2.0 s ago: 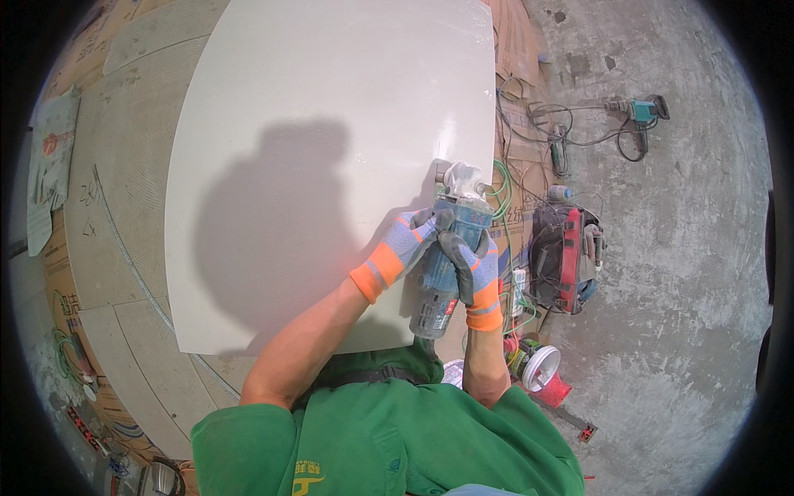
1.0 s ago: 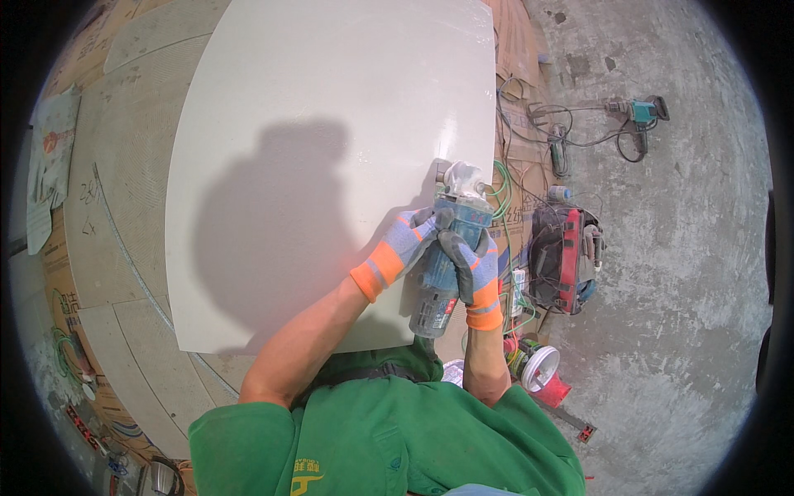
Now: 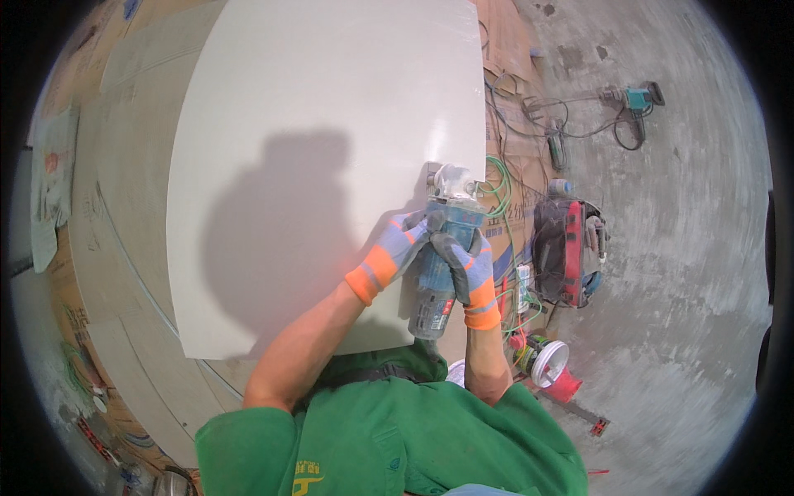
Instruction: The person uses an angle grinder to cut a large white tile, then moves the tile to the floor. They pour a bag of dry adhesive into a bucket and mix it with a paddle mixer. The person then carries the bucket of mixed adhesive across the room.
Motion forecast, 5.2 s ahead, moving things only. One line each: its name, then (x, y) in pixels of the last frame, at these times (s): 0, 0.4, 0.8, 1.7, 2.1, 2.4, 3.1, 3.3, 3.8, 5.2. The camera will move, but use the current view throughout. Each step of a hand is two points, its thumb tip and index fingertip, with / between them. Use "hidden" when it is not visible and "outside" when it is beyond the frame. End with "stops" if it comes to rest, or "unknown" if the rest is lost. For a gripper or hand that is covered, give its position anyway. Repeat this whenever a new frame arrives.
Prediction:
blue angle grinder: (445, 254) (465, 264) (475, 271) (425, 252) stops
left hand: (436, 215)/(445, 219) (452, 271)/(445, 258) (467, 336)/(463, 316) (442, 313)/(423, 304) (439, 311)/(424, 299) (433, 312)/(421, 301) (433, 307)/(424, 303) (436, 311)/(420, 305) stops
right hand: (441, 239)/(444, 223) (477, 258)/(464, 245) (501, 259)/(463, 242) (437, 227)/(405, 231) (442, 225)/(408, 232) (441, 225)/(411, 236) (439, 225)/(409, 236) (439, 227)/(410, 239) (442, 227)/(411, 233) (443, 228)/(409, 233)

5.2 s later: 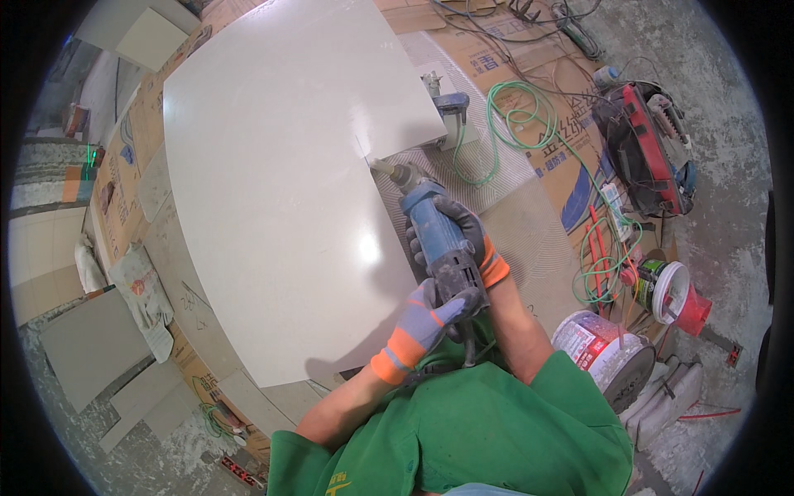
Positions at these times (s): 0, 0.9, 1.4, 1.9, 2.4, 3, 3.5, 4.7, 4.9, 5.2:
blue angle grinder: (437, 233) (436, 232) (438, 236) (430, 232) (418, 228) stops
left hand: (464, 299)/(458, 289) (469, 295)/(457, 287) (483, 297)/(462, 285) (474, 284)/(441, 268) (472, 283)/(428, 273) (475, 279)/(428, 271) (475, 280)/(428, 274) (470, 282)/(424, 270) (470, 282)/(425, 269) (473, 281)/(430, 272)
right hand: (444, 201)/(412, 222) (443, 200)/(411, 222) (443, 212)/(422, 231) (425, 212)/(407, 220) (416, 210)/(399, 212) stops

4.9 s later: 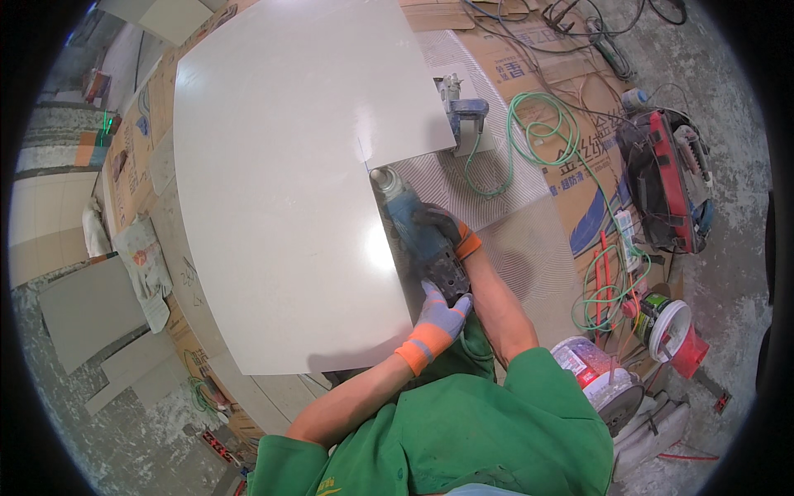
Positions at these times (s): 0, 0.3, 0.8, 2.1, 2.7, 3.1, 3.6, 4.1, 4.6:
left hand: (466, 297)/(422, 278) (469, 298)/(427, 281) (469, 297)/(427, 281) (465, 298)/(427, 280) (459, 299)/(430, 278) (460, 300)/(433, 278) (464, 295)/(427, 275) (463, 299)/(435, 278) (464, 299)/(439, 277)

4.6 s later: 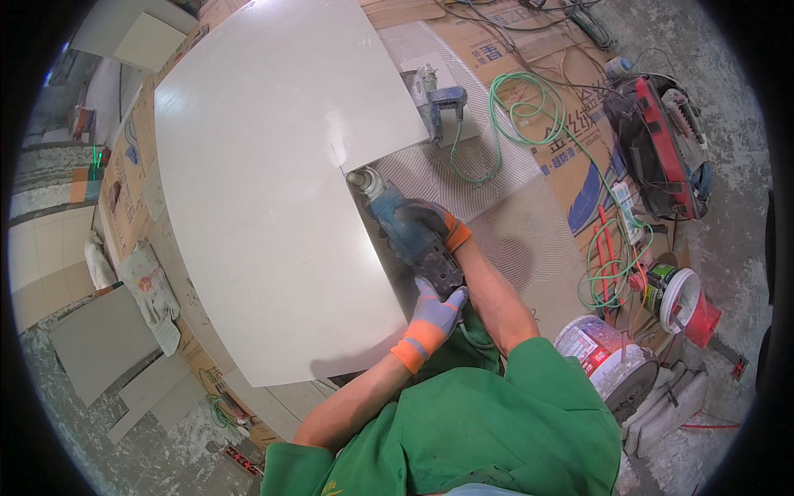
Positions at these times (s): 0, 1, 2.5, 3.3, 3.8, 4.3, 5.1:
blue angle grinder: (407, 231) (422, 234) (409, 236) (412, 234) (415, 234) (416, 235) (493, 238)
left hand: (462, 291)/(435, 271) (469, 297)/(437, 274) (474, 310)/(421, 280) (475, 311)/(422, 281) (474, 311)/(423, 279) (474, 312)/(423, 279) (487, 304)/(466, 296)
right hand: (404, 213)/(389, 220) (412, 215)/(401, 214) (408, 214)/(398, 217) (409, 212)/(398, 215) (409, 212)/(398, 218) (407, 214)/(397, 220) (483, 206)/(472, 215)

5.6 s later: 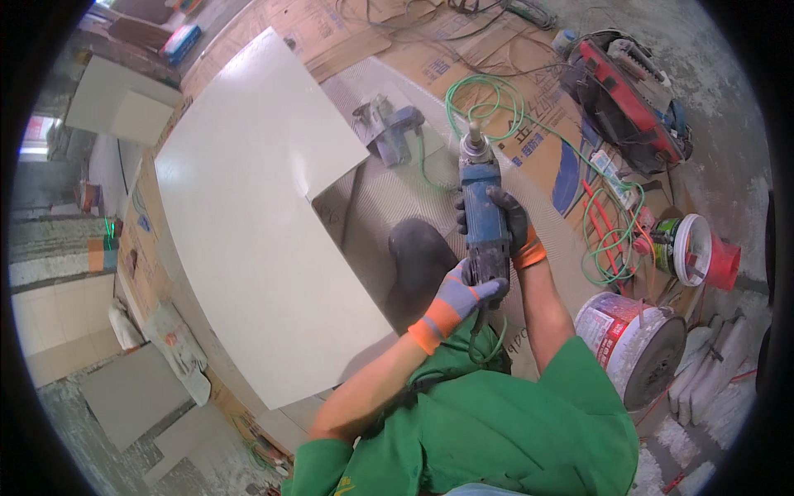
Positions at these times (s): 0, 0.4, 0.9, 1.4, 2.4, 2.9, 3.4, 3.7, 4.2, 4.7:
blue angle grinder: (484, 211) (510, 203) (552, 232) (550, 234) (548, 246) stops
large white notched tile: (252, 217) (252, 217) (238, 210) (235, 214) (282, 203) (291, 193) (267, 207) (274, 214) stops
left hand: (500, 283)/(491, 263) (488, 290)/(477, 254) (220, 352)/(213, 350) (232, 352)/(245, 357) (446, 316)/(434, 300) (251, 211)/(222, 202) (194, 299)/(186, 306) (222, 320)/(206, 329) (228, 321)/(212, 328) (204, 281)/(214, 290)
right hand: (493, 190)/(466, 199) (494, 211)/(506, 193) (539, 239)/(560, 225) (540, 244)/(558, 236) (466, 212)/(466, 216) (493, 189)/(493, 185) (472, 136)/(495, 134) (460, 122)/(489, 128) (450, 115)/(473, 119) (429, 70)/(458, 88)

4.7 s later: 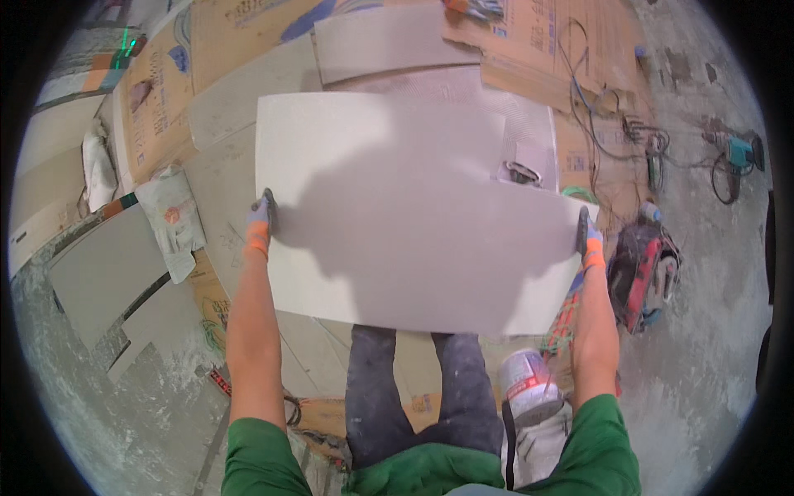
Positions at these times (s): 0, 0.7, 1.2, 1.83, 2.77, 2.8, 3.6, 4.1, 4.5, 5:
large white notched tile: (409, 213) (366, 171) (346, 273) (349, 264) (83, 195) (82, 192) (81, 81) hidden hidden hidden
left hand: (266, 195)/(268, 202) (125, 214)/(140, 190) (173, 258)/(188, 243) (205, 278)/(212, 266) (80, 292)/(84, 276) (81, 297)/(85, 281) (75, 189)/(86, 186) (76, 98)/(83, 95) unknown
right hand: (584, 206)/(581, 218) (692, 239)/(671, 217) (686, 232)/(666, 210) (666, 247)/(656, 230) outside outside unknown

